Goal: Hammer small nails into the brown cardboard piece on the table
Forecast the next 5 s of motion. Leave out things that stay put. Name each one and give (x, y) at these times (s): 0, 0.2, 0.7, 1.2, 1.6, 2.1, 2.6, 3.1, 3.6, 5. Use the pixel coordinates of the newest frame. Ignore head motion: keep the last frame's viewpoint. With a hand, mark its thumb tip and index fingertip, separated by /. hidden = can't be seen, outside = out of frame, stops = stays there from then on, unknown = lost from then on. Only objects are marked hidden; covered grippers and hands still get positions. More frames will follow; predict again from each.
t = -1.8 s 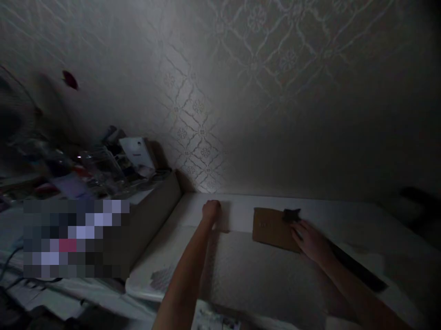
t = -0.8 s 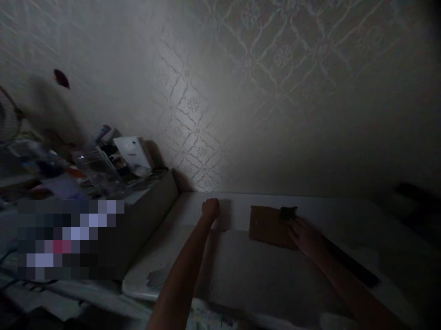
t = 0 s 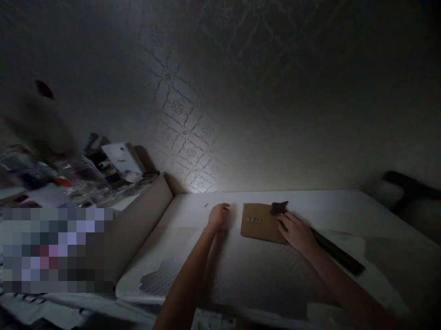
black-handled hammer: (315, 235) (315, 235) (315, 235) (315, 235) (315, 235) (315, 235) (315, 235) (320, 234) (319, 231) (300, 226)
small metal nail: (229, 208) hidden hidden hidden (244, 205) (249, 209) (254, 213) (260, 217) hidden hidden
left hand: (227, 212)/(230, 207) (238, 209)/(239, 204) (241, 204)/(241, 203) (242, 203)/(241, 203) (244, 204)/(244, 202) (252, 215)/(256, 212) (256, 219)/(259, 216) (256, 220)/(260, 218) (256, 221)/(257, 212) (258, 223)/(256, 209)
right hand: (280, 223)/(278, 220) (281, 223)/(278, 221) (280, 222)/(277, 221) (280, 222)/(277, 221) (280, 222)/(277, 221) (280, 221)/(278, 220) (284, 217)/(281, 216) (291, 214)/(289, 211) (293, 215)/(295, 213) (280, 219)/(277, 212)

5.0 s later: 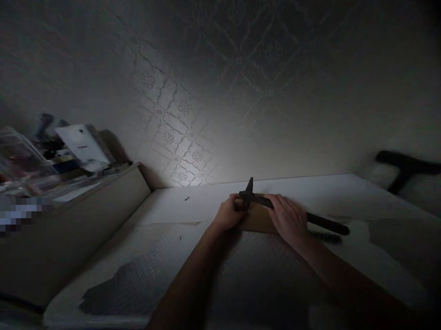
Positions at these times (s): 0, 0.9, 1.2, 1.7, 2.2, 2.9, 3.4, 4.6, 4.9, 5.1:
left hand: (245, 214)/(243, 199) (245, 214)/(242, 198) (245, 214)/(242, 198) (244, 215)/(243, 198) (243, 216)/(242, 197) (245, 217)/(243, 198) (238, 219)/(235, 200) (239, 220)/(236, 209) stops

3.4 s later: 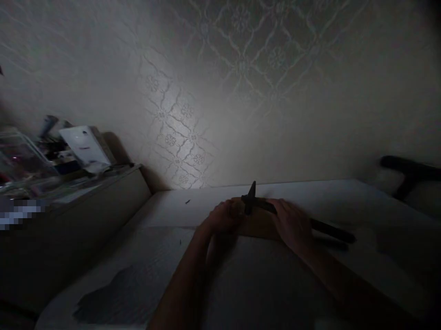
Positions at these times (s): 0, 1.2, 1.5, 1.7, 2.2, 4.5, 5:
left hand: (240, 224)/(236, 204) (240, 225)/(237, 213) stops

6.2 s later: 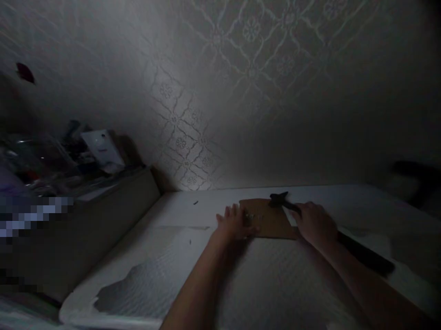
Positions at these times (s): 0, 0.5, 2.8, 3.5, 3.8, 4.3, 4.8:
black-handled hammer: (327, 229) (324, 228) (338, 241) (322, 228) stops
small metal nail: hidden (196, 203) hidden (237, 207) (243, 208) (258, 214) hidden
left hand: (259, 230)/(243, 209) (230, 203)/(221, 201) (200, 209)/(203, 209) (239, 206)/(240, 205) (248, 208)/(249, 210) (256, 214)/(260, 213) (257, 215)/(260, 213)
right hand: (293, 211)/(295, 210) (295, 210)/(294, 205) (297, 226)/(286, 210) (272, 213)/(265, 209) stops

